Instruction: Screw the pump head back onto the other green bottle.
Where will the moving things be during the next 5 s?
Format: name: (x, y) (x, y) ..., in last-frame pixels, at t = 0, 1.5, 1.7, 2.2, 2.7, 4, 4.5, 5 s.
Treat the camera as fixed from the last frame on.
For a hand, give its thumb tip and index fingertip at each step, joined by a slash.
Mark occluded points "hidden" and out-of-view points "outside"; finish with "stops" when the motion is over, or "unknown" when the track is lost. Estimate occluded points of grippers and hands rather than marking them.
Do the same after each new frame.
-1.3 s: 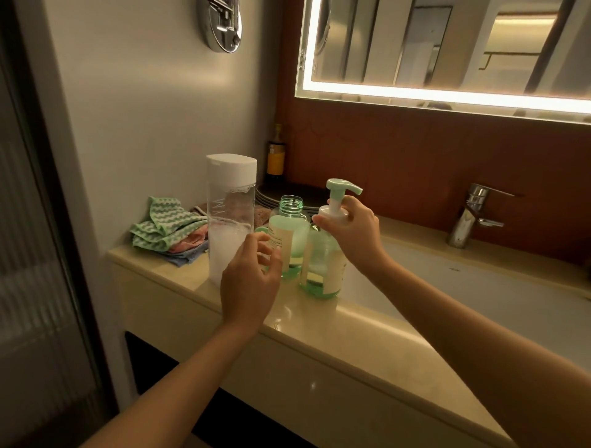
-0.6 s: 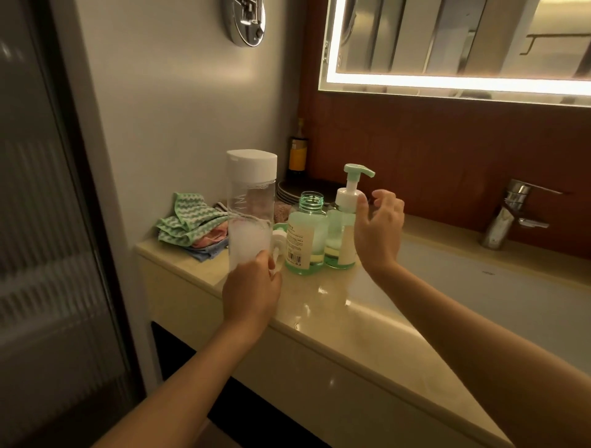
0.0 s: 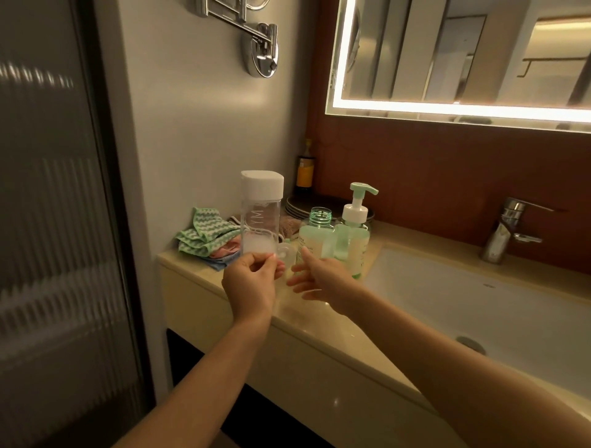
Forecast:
green soap bottle: (317, 240) (317, 240) (316, 245) (316, 244) (321, 254) (328, 261) stops
green and white pump head: (286, 253) (351, 135) (362, 136) (351, 164) (330, 211) (335, 216) stops
left hand: (272, 255)/(277, 255) (311, 252)/(295, 236) (329, 248)/(302, 221) (334, 256)/(298, 224) (341, 263)/(310, 233) (348, 268)/(319, 236) stops
right hand: (301, 247)/(290, 270) (335, 139)/(350, 138) (345, 141)/(365, 135) (337, 170)/(354, 162) (317, 218)/(329, 208) (321, 217)/(339, 210) (318, 222)/(341, 205) (325, 209)/(342, 201)

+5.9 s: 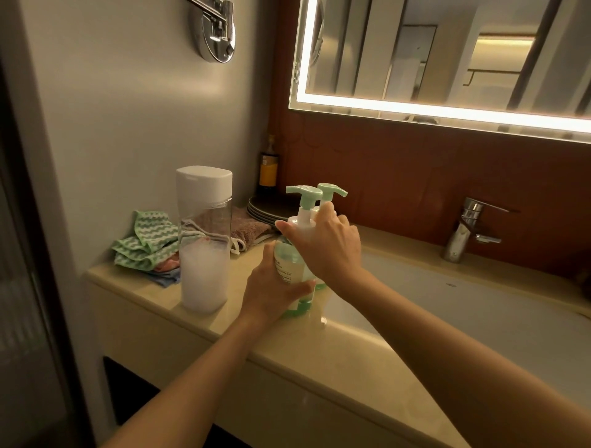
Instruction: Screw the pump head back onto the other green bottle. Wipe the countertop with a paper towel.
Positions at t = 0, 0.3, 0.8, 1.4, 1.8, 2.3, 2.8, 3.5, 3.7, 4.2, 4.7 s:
green soap bottle: (295, 274) (294, 274) (293, 273) (293, 272) (270, 260) (258, 250) (255, 254) hidden hidden hidden hidden
green and white pump head: (302, 224) (301, 223) (300, 224) (299, 223) (272, 217) (260, 210) (263, 211) hidden hidden hidden hidden
left hand: (316, 279)/(282, 239) (316, 280)/(282, 241) (316, 280)/(280, 240) (315, 280)/(280, 240) (294, 265)/(248, 228) (270, 260)/(230, 226) (306, 260)/(287, 213) outside outside outside outside
right hand: (280, 219)/(314, 215) (288, 222)/(303, 217) (288, 224)/(303, 219) (286, 228)/(297, 214) (326, 235)/(342, 228) (306, 249)/(316, 240) (350, 257)/(358, 247) outside outside unknown

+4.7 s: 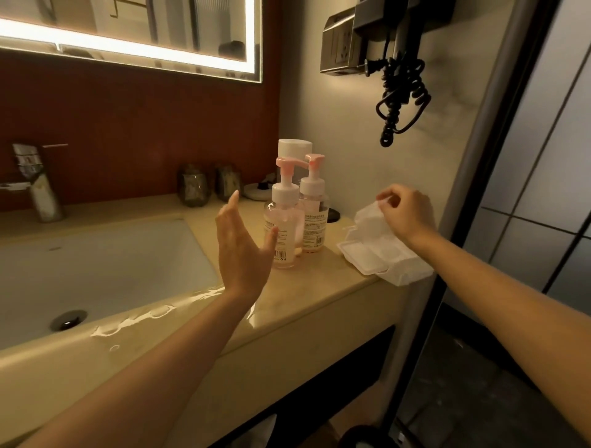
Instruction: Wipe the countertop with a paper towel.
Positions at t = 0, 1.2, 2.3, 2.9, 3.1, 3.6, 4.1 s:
pink pump bottle: (284, 234) (284, 234) (284, 234) (284, 234) (284, 234) (284, 234) (286, 222)
white paper towel: (374, 219) (29, 310) (42, 311) (162, 336) (175, 340) (235, 286) (230, 249)
left hand: (278, 227)/(235, 191) (23, 267)/(59, 214) (3, 275)/(45, 232) (110, 299)/(118, 272) (143, 293)/(154, 276) (227, 291)/(229, 273) (220, 251)/(221, 238)
right hand: (383, 197)/(378, 195) (54, 260)/(30, 281) (82, 278)/(81, 281) (209, 285)/(217, 283) (208, 286)/(219, 256) (241, 292)/(255, 289) (232, 254)/(244, 250)

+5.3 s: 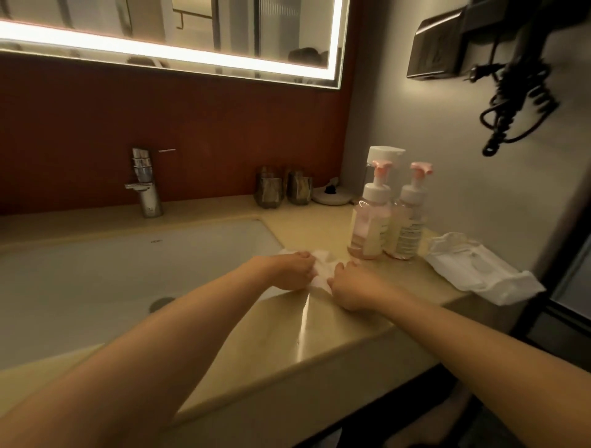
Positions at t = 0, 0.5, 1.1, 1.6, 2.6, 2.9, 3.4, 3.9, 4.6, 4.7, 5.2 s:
white paper towel: (321, 270) (304, 325) outside (5, 402) outside outside outside outside outside outside outside
left hand: (313, 270)/(309, 260) (292, 328)/(283, 297) outside outside outside outside outside outside outside outside outside
right hand: (329, 279)/(340, 270) (319, 330)/(325, 313) outside/(1, 374) (31, 398)/(59, 343) outside outside outside outside outside outside outside

